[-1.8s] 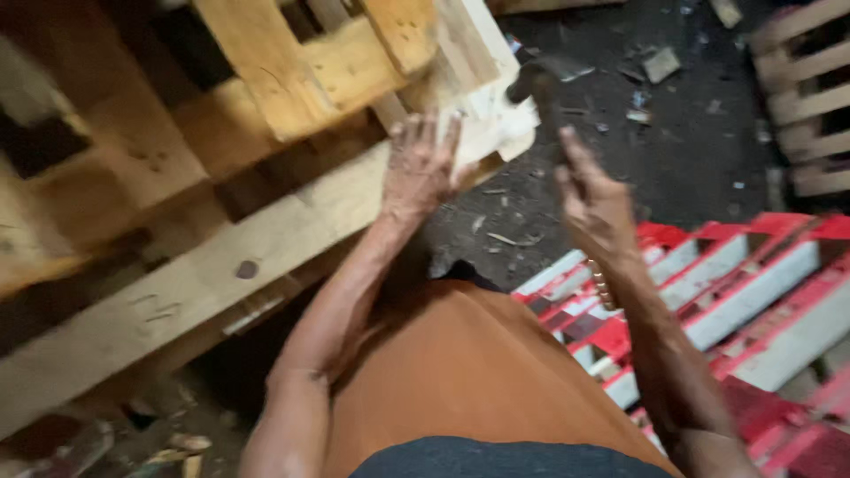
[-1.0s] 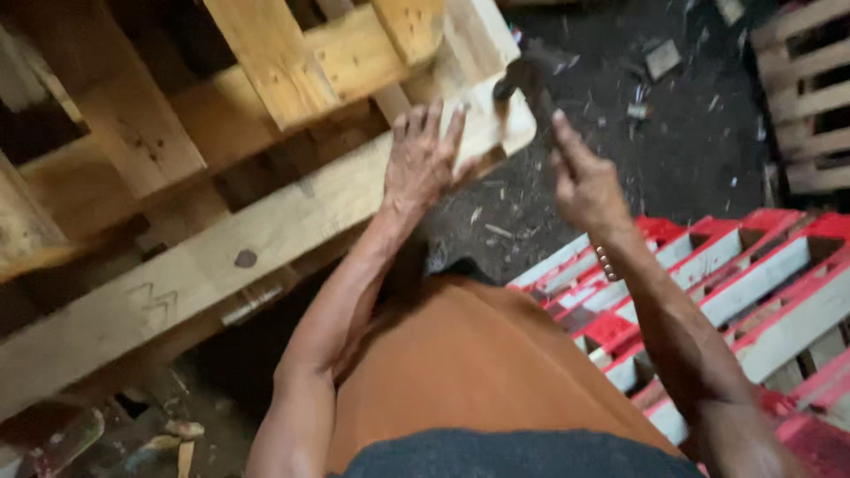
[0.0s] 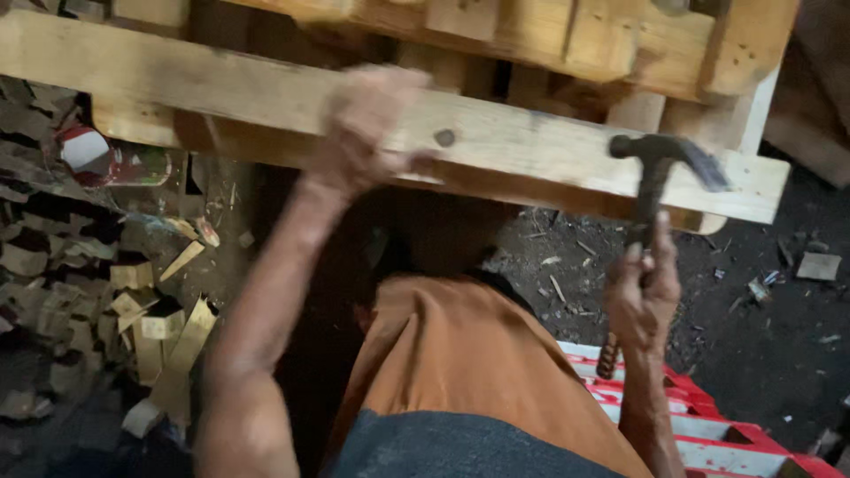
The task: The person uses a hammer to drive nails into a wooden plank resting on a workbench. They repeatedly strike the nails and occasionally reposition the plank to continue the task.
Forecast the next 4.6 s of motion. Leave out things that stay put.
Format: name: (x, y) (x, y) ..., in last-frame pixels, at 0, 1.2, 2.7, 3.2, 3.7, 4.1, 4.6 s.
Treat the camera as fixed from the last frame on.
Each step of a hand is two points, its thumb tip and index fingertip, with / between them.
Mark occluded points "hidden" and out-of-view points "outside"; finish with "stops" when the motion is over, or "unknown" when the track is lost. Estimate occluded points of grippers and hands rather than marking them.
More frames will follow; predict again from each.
metal claw hammer: (647, 206) (367, 158) (365, 106) (390, 113) (401, 180) (416, 128) (329, 86)
long pale wooden plank: (385, 122) (312, 99) (287, 86) (298, 94) (309, 103) (346, 97) (457, 123)
left hand: (442, 163)/(424, 91) (320, 148)/(305, 55) (317, 132)/(294, 43) (320, 146)/(301, 51) (313, 142)/(308, 60) (340, 134)/(314, 99) (448, 121)/(439, 86)
right hand: (623, 250)/(655, 210) (386, 204)/(389, 151) (386, 172)/(386, 125) (393, 180)/(394, 134) (407, 219)/(413, 177) (422, 181)/(431, 132) (355, 140)/(345, 78)

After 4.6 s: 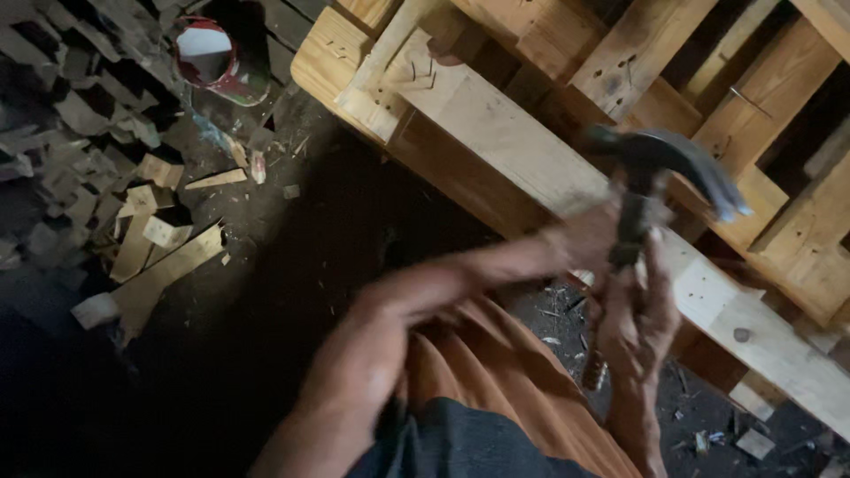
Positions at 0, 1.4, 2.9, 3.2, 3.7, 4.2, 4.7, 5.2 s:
metal claw hammer: (632, 219) (555, 64) (550, 57) (557, 59) (572, 65) (574, 52) (568, 44) (556, 37)
long pale wooden plank: (671, 272) (651, 260) (641, 248) (651, 247) (652, 252) (664, 272) (672, 281) (650, 260)
left hand: (650, 258)/(661, 229) (441, 119)/(409, 46) (450, 117)/(417, 42) (453, 114)/(421, 37) (452, 113)/(420, 38) (458, 113)/(429, 38) (460, 114)/(434, 42) (457, 111)/(428, 38)
right hand: (628, 271)/(659, 227) (539, 143)/(560, 83) (539, 128)/(549, 86) (538, 127)/(550, 82) (539, 135)/(547, 91) (551, 123)/(569, 63) (558, 95)/(560, 91) (544, 103)/(540, 73)

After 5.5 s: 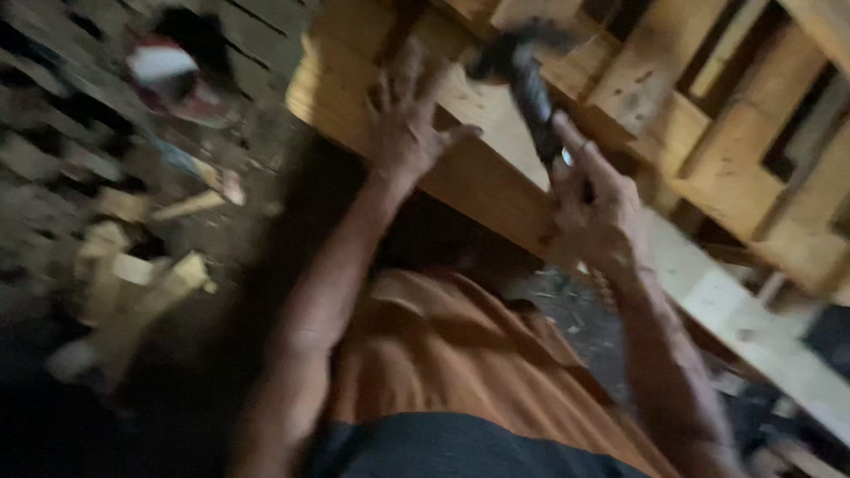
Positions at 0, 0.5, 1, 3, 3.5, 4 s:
metal claw hammer: (537, 113) (558, 106) (599, 132) (457, 57) (496, 64) (632, 214)
long pale wooden plank: (684, 272) (685, 265) (696, 271) (578, 197) (551, 187) (572, 231)
left hand: (484, 126)/(446, 49) (481, 133)/(446, 53) (510, 148)/(483, 65) (347, 47)/(356, 60) (349, 48)/(350, 71) (376, 85)/(363, 71)
right hand: (564, 157)/(565, 108) (558, 168)/(563, 117) (601, 195)/(611, 156) outside outside (771, 62)/(742, 69)

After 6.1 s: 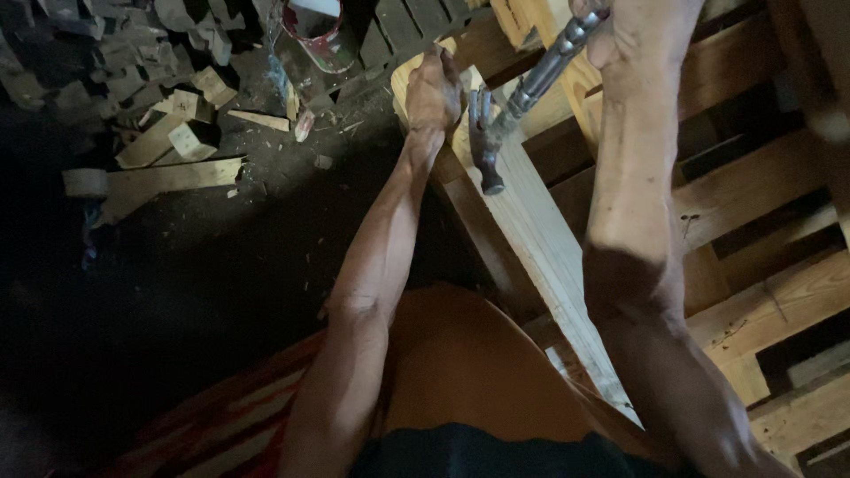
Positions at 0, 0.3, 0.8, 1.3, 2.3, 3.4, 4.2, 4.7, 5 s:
metal claw hammer: (534, 86) (531, 92) (540, 68) (517, 115) (552, 142) (601, 211) (798, 471) outside outside
long pale wooden plank: (555, 272) (543, 259) (559, 277) (531, 245) (548, 258) (590, 335) (639, 398) (629, 408) (620, 397)
left hand: (443, 59)/(450, 70) (446, 55)/(445, 64) (436, 55)/(453, 77) (424, 54)/(450, 75) (456, 71)/(461, 85) (494, 109)/(499, 114) (628, 282)/(611, 279) (665, 328)/(656, 313) (663, 313)/(657, 296)
right hand: outside outside outside (589, 30)/(604, 20) (632, 83)/(616, 113) (674, 312)/(666, 310) outside outside outside

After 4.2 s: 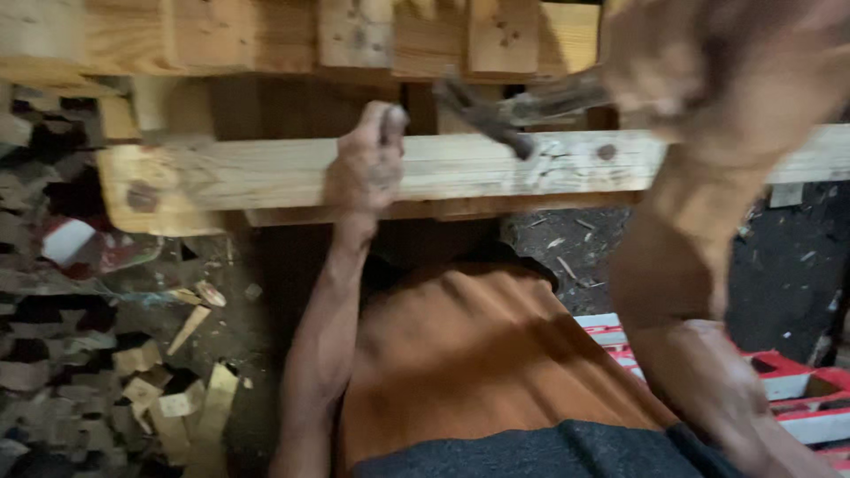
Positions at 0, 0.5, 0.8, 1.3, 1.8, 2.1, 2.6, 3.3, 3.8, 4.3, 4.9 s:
metal claw hammer: (551, 101) (708, 145) (675, 159) (770, 120) (766, 140) (715, 146) (689, 164) (761, 130) (749, 176) (745, 162) (810, 123)
long pale wooden plank: (511, 165) (537, 167) (532, 165) (543, 146) (578, 168) (524, 165) (515, 169) (583, 168) (532, 160) (540, 164) (613, 156)
left hand: (394, 115)/(394, 125) (470, 94)/(457, 92) (462, 84)/(445, 80) (503, 106)/(494, 111) (565, 108)/(551, 103) (453, 95)/(438, 95) (460, 106)/(450, 116) (565, 105)/(554, 114) (457, 92)/(439, 89) (457, 90)/(436, 94) (585, 108)/(569, 132)
right hand: (763, 34)/(677, 93) (820, 74)/(811, 77) (794, 86)/(795, 92) outside outside outside/(813, 79) outside/(822, 97) outside (842, 95)/(759, 107) outside outside

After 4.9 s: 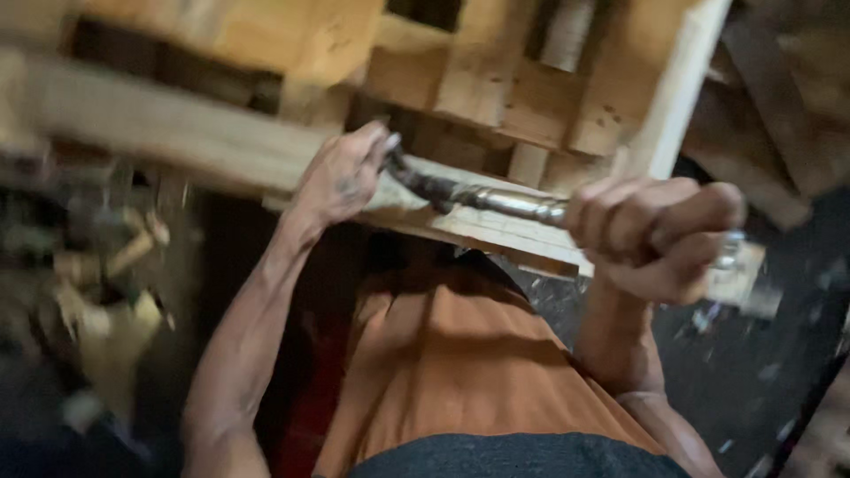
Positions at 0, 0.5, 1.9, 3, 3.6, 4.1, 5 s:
metal claw hammer: (505, 202) (577, 245) (701, 335) hidden (809, 316) (787, 327) (748, 346)
long pale wooden plank: (385, 186) (428, 187) (430, 180) (449, 185) (474, 169) (449, 184) (429, 179)
left hand: (386, 131)/(379, 152) (513, 82)/(540, 84) (636, 209)/(628, 230) (643, 218)/(622, 202) (647, 212)/(629, 198) (634, 212)/(623, 196) (627, 227)/(615, 211)
right hand: (722, 248)/(671, 251) (708, 363)/(647, 335) outside/(817, 421) unknown

